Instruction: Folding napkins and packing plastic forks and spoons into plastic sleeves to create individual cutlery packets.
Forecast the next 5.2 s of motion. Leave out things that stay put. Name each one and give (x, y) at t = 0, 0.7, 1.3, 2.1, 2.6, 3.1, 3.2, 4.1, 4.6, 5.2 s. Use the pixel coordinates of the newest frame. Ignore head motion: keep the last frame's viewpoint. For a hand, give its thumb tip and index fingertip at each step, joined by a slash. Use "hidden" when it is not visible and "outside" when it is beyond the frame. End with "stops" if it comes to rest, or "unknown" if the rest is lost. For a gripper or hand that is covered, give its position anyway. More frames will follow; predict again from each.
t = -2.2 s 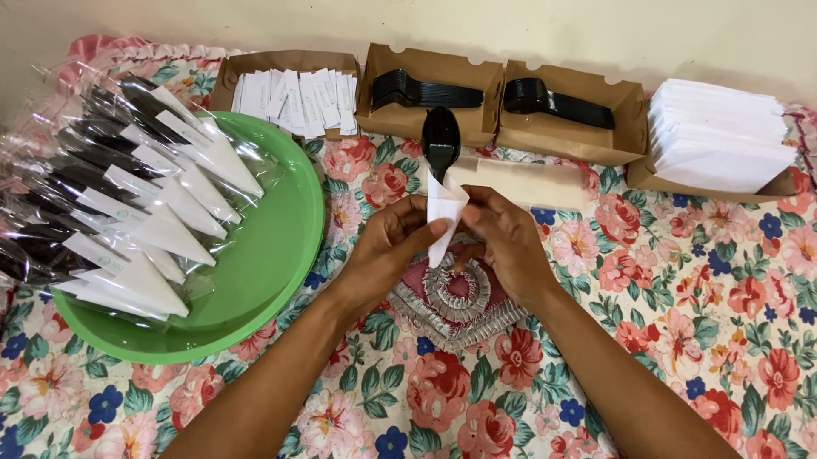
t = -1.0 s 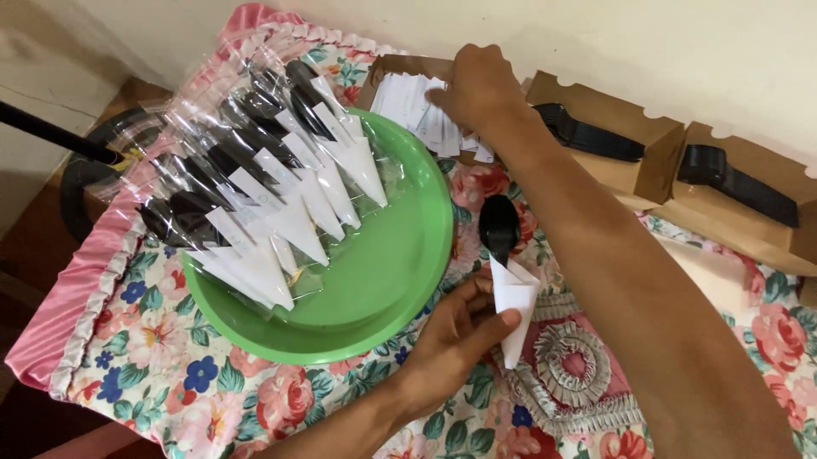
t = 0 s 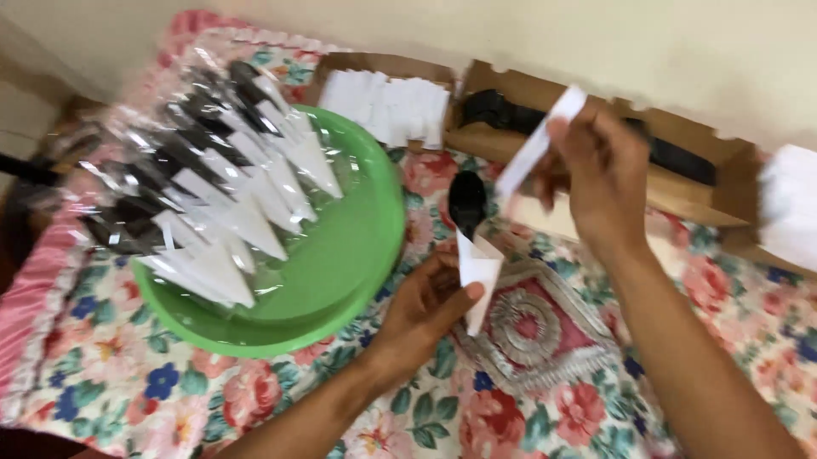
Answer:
napkin-wrapped black cutlery set: (474, 252) (518, 269) (530, 278) (584, 264) (595, 259) (632, 245) (610, 253) (653, 231) (636, 234) (667, 230)
white paper toothpick packet: (540, 142) (531, 265) (544, 272) (600, 264) (610, 261) (652, 238) (629, 244) (677, 233) (655, 234) (692, 233)
clear plastic sleeve: hidden hidden hidden (595, 222) (601, 221) (569, 333) (569, 346) (549, 355) (552, 361) (546, 358)
left hand: (480, 288)/(474, 276) (515, 309)/(505, 289) (533, 322)/(508, 273) (510, 211)/(505, 204) (519, 191)/(509, 185) (603, 304)/(603, 279) (604, 298)/(606, 274) (573, 303)/(570, 258) stops
right hand: (555, 120)/(548, 143) (536, 268)/(539, 273) (530, 298)/(524, 294) (580, 276)/(576, 274) (587, 274)/(582, 268) (638, 247)/(621, 241) (617, 254)/(599, 251) (647, 240)/(638, 238) (632, 243)/(620, 238) (664, 241)/(647, 234)

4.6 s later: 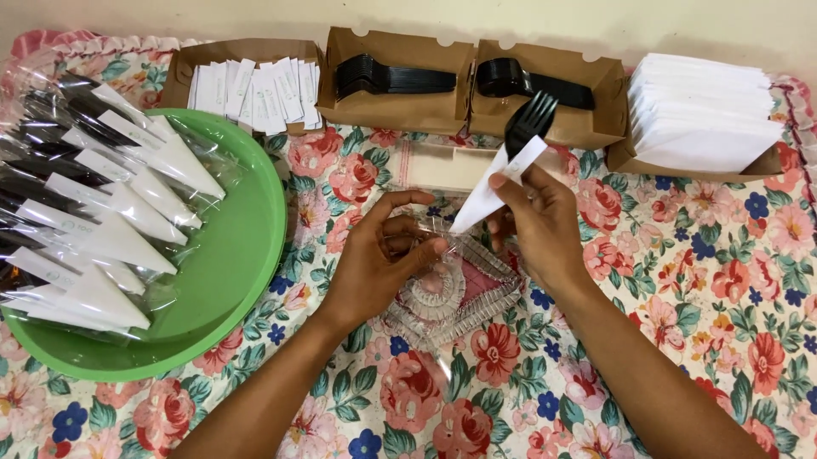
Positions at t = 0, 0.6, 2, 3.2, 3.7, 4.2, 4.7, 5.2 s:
napkin-wrapped black cutlery set: (500, 170) (521, 158) (497, 172) (458, 222) (444, 266) (430, 313) (422, 318) (423, 288)
white paper toothpick packet: (517, 166) (542, 157) (512, 167) (471, 213) (459, 249) (439, 302) (431, 309) (426, 278)
clear plastic sleeve: (431, 310) (428, 308) (426, 314) (426, 314) (427, 311) (431, 301) (427, 304) (421, 273)
left hand: (446, 245)/(432, 201) (445, 245)/(434, 205) (436, 236)/(425, 200) (457, 252)/(433, 197) (456, 253)/(428, 193) (434, 231)/(404, 176) (410, 209)/(378, 164) (347, 207)/(362, 229)
right hand: (495, 179)/(492, 177) (516, 170)/(509, 168) (489, 181)/(487, 178) (486, 188)/(486, 145) (467, 220)/(460, 167) (442, 238)/(421, 219) (444, 240)/(438, 179) (423, 289)/(413, 285)

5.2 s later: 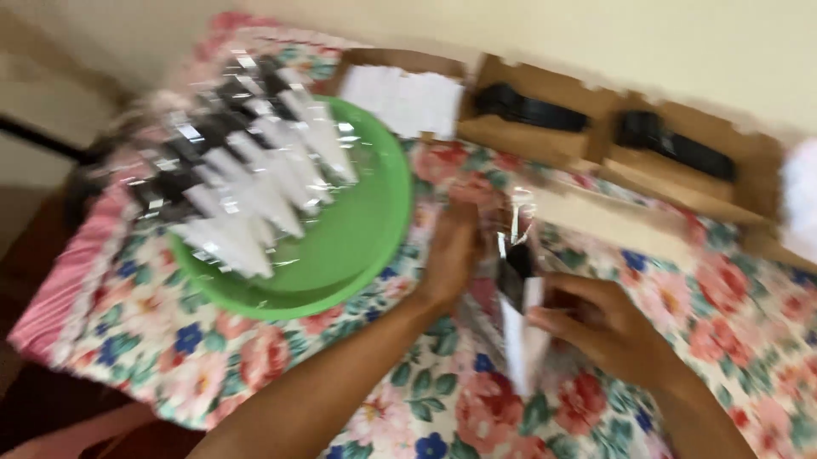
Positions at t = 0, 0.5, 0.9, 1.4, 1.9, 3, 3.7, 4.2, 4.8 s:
napkin-wrapped black cutlery set: (520, 315) (330, 220) (254, 225) stops
white paper toothpick packet: (532, 306) (322, 201) (246, 211) (257, 208) stops
clear plastic sleeve: (521, 300) (325, 212) (248, 217) stops
white paper napkin: hidden hidden hidden hidden hidden outside (715, 218) (609, 241) (568, 276)
left hand: (468, 220)/(475, 243) (481, 200)/(510, 205) (490, 193)/(516, 217) (495, 192)/(518, 213) (547, 254)/(555, 265) outside (620, 202)/(616, 199) (524, 267)/(520, 274) (550, 295)/(554, 244)
right hand: (533, 316)/(517, 309) (314, 225)/(330, 192) (236, 221)/(248, 203) (263, 209)/(278, 198) (582, 245)/(570, 250) (652, 254)/(641, 234) (656, 257)/(641, 261) (639, 247)/(617, 268) (568, 272)/(582, 290)

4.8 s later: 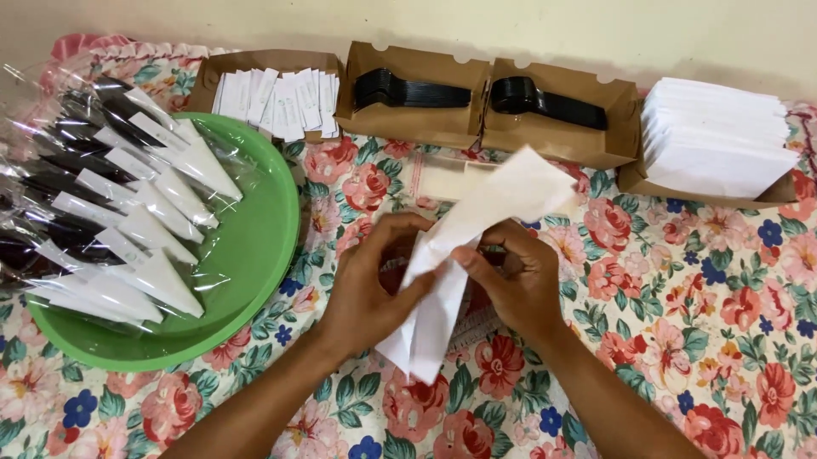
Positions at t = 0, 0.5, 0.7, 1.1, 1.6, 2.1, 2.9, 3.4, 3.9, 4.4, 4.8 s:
white paper napkin: (453, 252) (440, 212) (431, 222) (435, 231) (441, 224) (442, 233) (456, 234) (446, 222) (450, 230) (447, 254) (435, 268)
left hand: (440, 275)/(431, 225) (382, 219)/(384, 211) (390, 215)/(390, 206) (388, 221)/(386, 205) (384, 216)/(387, 207) (392, 225)/(390, 202) (392, 224)/(399, 210) (390, 220)/(388, 220) (380, 218)/(381, 218) (372, 213)/(384, 220) (368, 208)/(384, 201)
right hand: (453, 249)/(471, 263) (487, 235)/(481, 240) (477, 232)/(474, 226) (485, 225)/(476, 218) (493, 221)/(482, 215) (491, 217)/(491, 193) (509, 220)/(512, 220) (494, 220)/(495, 196) (512, 212)/(509, 203) (515, 207)/(507, 217) (523, 210)/(495, 190)

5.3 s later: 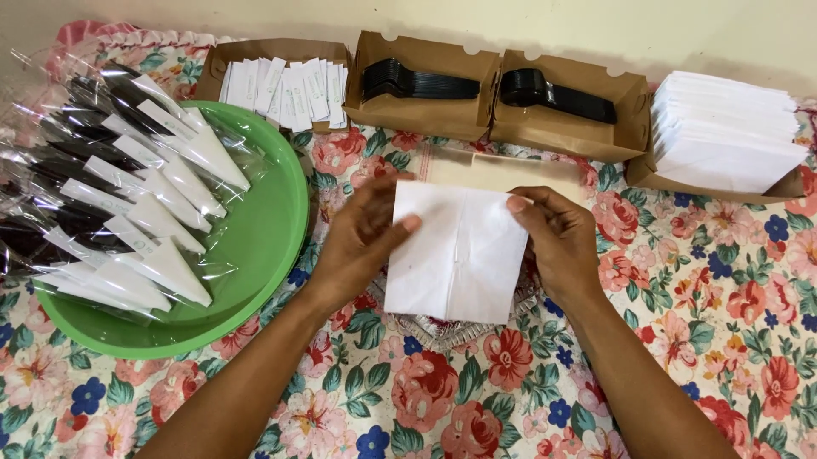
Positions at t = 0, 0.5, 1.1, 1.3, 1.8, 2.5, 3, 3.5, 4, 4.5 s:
white paper napkin: (456, 251) (435, 218) (486, 219) (465, 239) (420, 193) (455, 220) (466, 255) stops
left hand: (417, 220)/(412, 182) (402, 200)/(402, 191) (442, 246)/(428, 200) (456, 257)/(446, 207) (406, 216)/(405, 192) (410, 210)/(402, 183) (435, 248)/(442, 223) (427, 271)/(447, 250) (413, 243)/(441, 223) (425, 237)/(433, 225)
right hand: (515, 199)/(511, 193) (481, 245)/(475, 224) (496, 214)/(493, 224) (477, 252)/(462, 235) (493, 229)/(480, 178) (503, 250)/(486, 212) (492, 283)/(502, 218) (516, 292)/(510, 207) (580, 144)/(574, 121) (568, 110)/(570, 97)

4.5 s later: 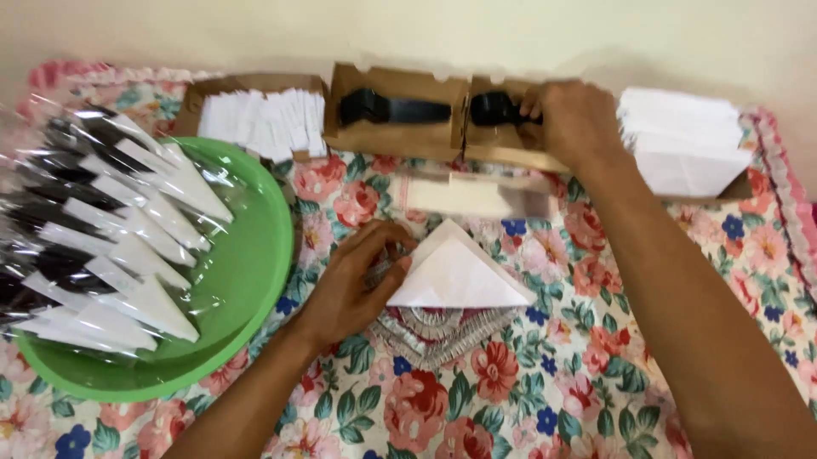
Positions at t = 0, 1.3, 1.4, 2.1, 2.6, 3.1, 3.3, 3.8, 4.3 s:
black plastic spoon: (526, 111) (456, 244) (457, 245) (448, 247) stops
black plastic fork: hidden hidden hidden hidden hidden (397, 101) (387, 103) (420, 99) (458, 250)
left hand: (407, 259)/(415, 247) (417, 280)/(421, 255) (418, 287)/(422, 264) (418, 289)/(419, 271) (408, 277)/(410, 269) (398, 282)/(392, 267) (393, 277)/(390, 266) (410, 279)/(412, 266) (425, 280)/(427, 267)
right hand: (535, 129)/(536, 117) (451, 256)/(454, 254) (449, 253)/(455, 256) (435, 252)/(448, 251) (393, 129)/(422, 157) (393, 128)/(406, 110) (388, 128)/(396, 116) (410, 119)/(424, 105) (448, 249)/(458, 245)

